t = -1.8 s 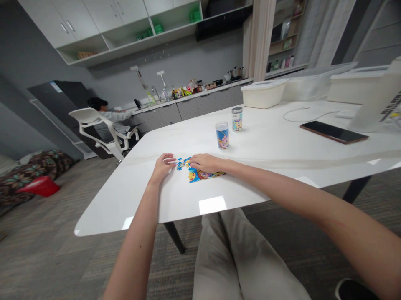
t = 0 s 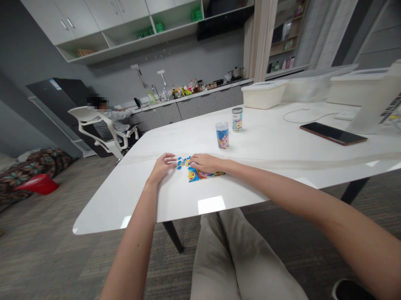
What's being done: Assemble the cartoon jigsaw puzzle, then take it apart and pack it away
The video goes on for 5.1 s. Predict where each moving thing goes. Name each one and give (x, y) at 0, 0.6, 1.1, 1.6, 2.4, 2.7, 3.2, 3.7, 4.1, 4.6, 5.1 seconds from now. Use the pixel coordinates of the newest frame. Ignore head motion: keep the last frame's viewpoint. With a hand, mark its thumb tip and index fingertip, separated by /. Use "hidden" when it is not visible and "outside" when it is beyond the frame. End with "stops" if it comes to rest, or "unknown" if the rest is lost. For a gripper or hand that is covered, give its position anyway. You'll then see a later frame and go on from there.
left hand: (178, 165)/(174, 158) (178, 163)/(173, 158) (179, 165)/(175, 158) (179, 163)/(174, 158) (180, 164)/(175, 159) (182, 166)/(177, 159) (180, 164)/(176, 159) (178, 169)/(178, 165) (178, 170)/(179, 165) (173, 158)/(172, 154) (173, 163)/(174, 161)

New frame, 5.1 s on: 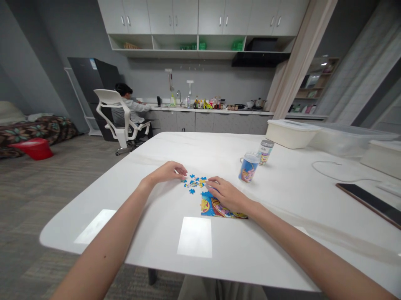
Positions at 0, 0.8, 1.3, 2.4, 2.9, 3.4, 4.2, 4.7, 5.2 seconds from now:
blue patterned jigsaw piece: hidden hidden (194, 180) (195, 185) (204, 189) (206, 194) (206, 195) (200, 187) (211, 194)
left hand: (186, 180)/(187, 176) (190, 187)/(190, 182) (196, 185)/(196, 180) (193, 186)/(195, 186) (201, 198)/(205, 193) (204, 199)/(206, 195) (204, 196)/(202, 194) (199, 190)/(199, 188) (211, 196)/(208, 197)
right hand: (210, 188)/(204, 186) (208, 192)/(201, 188) (207, 193)/(201, 189) (210, 200)/(209, 189) (209, 210)/(204, 191) (211, 210)/(209, 192) (211, 211)/(211, 191) stops

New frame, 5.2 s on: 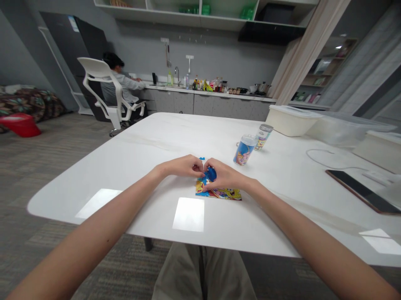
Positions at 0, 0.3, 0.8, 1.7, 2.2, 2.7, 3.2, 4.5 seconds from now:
blue patterned jigsaw piece: (203, 174) (203, 174) (204, 173) (205, 174) (205, 170) (202, 168) (197, 167) (210, 175)
left hand: (203, 176)/(200, 178) (202, 176)/(200, 177) (201, 176)/(199, 177) (201, 176)/(200, 178) (202, 170)/(200, 173) (200, 170)/(198, 171) (195, 167)/(195, 168) (208, 176)/(207, 174)
right hand: (202, 191)/(205, 172) (203, 190)/(205, 173) (212, 176)/(206, 174) (209, 175)/(205, 175) (209, 176)/(206, 176) (209, 176)/(204, 175) (210, 176)/(205, 173) (216, 175)/(212, 173)

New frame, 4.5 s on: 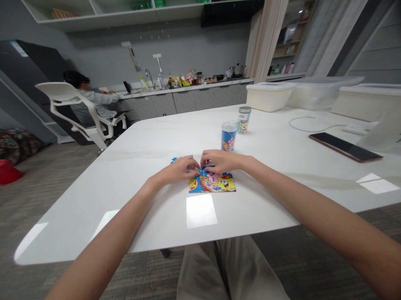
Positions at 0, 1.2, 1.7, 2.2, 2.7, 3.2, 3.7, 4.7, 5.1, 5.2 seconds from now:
blue patterned jigsaw piece: (201, 171) (201, 173) (200, 174) (203, 174) (203, 173) (201, 167) (195, 161) (199, 158) stops
left hand: (199, 173)/(198, 171) (196, 177)/(198, 176) (200, 177)/(198, 176) (201, 177)/(198, 176) (199, 176)/(198, 177) (200, 173)/(201, 174) (195, 161)/(195, 163) (182, 151)/(178, 155) (182, 154)/(177, 153) (186, 156)/(180, 154)
right hand: (207, 169)/(202, 169) (202, 173)/(201, 168) (204, 172)/(203, 168) (204, 168)/(203, 167) (204, 168)/(204, 167) (205, 169)/(203, 167) (199, 166)/(201, 167) (204, 160)/(204, 162) stops

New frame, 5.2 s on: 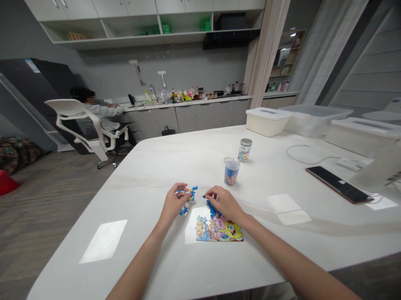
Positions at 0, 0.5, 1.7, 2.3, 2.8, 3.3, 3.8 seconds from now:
blue jigsaw piece: hidden (196, 205) (197, 203) (201, 198) (200, 197) (199, 196) (191, 195)
left hand: (193, 193)/(187, 188) (196, 200)/(195, 194) (196, 206)/(200, 205) (200, 201)/(201, 202) (201, 200)/(199, 196) (199, 198)/(196, 197) (191, 190)/(190, 191)
right hand: (208, 196)/(206, 197) (209, 189)/(206, 192) (207, 206)/(202, 202) (203, 200)/(203, 196) (201, 199)/(203, 195) (202, 199)/(201, 196) (202, 195)/(202, 194)

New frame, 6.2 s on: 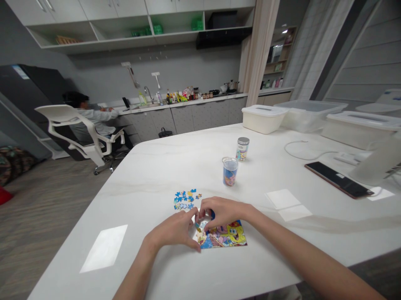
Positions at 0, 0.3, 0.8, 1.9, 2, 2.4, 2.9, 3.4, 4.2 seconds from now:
yellow patterned jigsaw piece: (200, 235) (200, 235) (195, 235) (200, 235) (200, 235) (202, 234) (199, 227) (203, 226) (200, 212)
left hand: (202, 252)/(200, 221) (203, 251)/(199, 230) (191, 241)/(191, 234) (199, 244)/(198, 233) (199, 241)/(198, 233) (201, 238)/(200, 233) (195, 230)/(197, 229) (202, 233)/(198, 235) (202, 213)/(196, 223)
right hand: (207, 232)/(201, 223) (208, 238)/(202, 225) (208, 238)/(205, 224) (209, 238)/(205, 227) (209, 238)/(205, 228) (211, 235)/(205, 230) (206, 226)/(200, 224) (208, 223)/(199, 220) (203, 213)/(199, 200)

